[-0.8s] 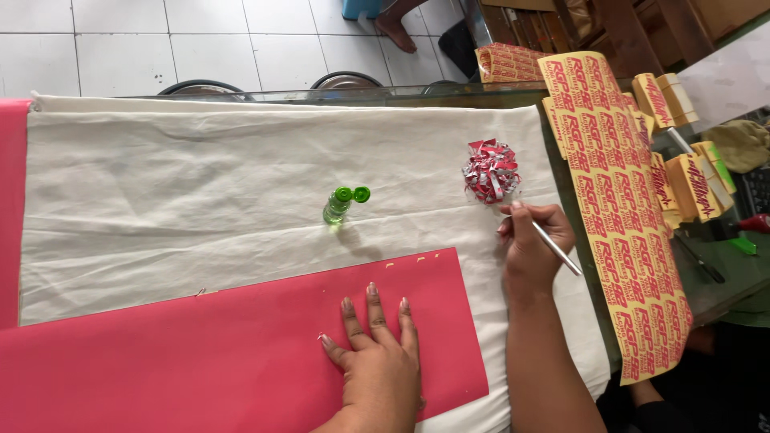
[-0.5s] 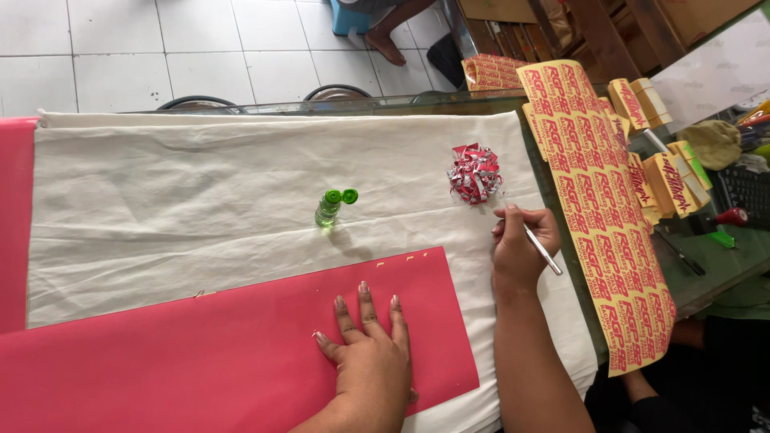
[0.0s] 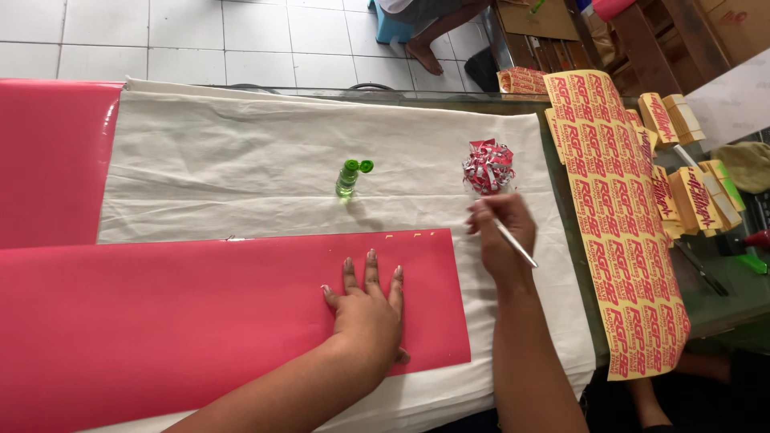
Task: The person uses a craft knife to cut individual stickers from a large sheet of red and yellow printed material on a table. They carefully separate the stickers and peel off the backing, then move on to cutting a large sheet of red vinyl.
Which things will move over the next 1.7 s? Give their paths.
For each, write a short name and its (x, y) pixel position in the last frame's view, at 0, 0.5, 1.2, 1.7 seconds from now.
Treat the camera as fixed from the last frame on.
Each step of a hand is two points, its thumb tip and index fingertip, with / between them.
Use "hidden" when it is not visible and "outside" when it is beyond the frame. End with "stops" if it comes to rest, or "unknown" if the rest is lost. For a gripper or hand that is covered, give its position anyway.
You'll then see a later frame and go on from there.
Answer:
silver craft knife: (508, 236) (498, 242) (486, 267) (488, 272)
left hand: (409, 362)/(399, 270) (453, 347)/(442, 319) (439, 347)/(447, 292) (438, 345)/(449, 291)
right hand: (477, 207)/(481, 211) (463, 225)/(466, 229) (450, 252)/(462, 257) (451, 254)/(466, 264)

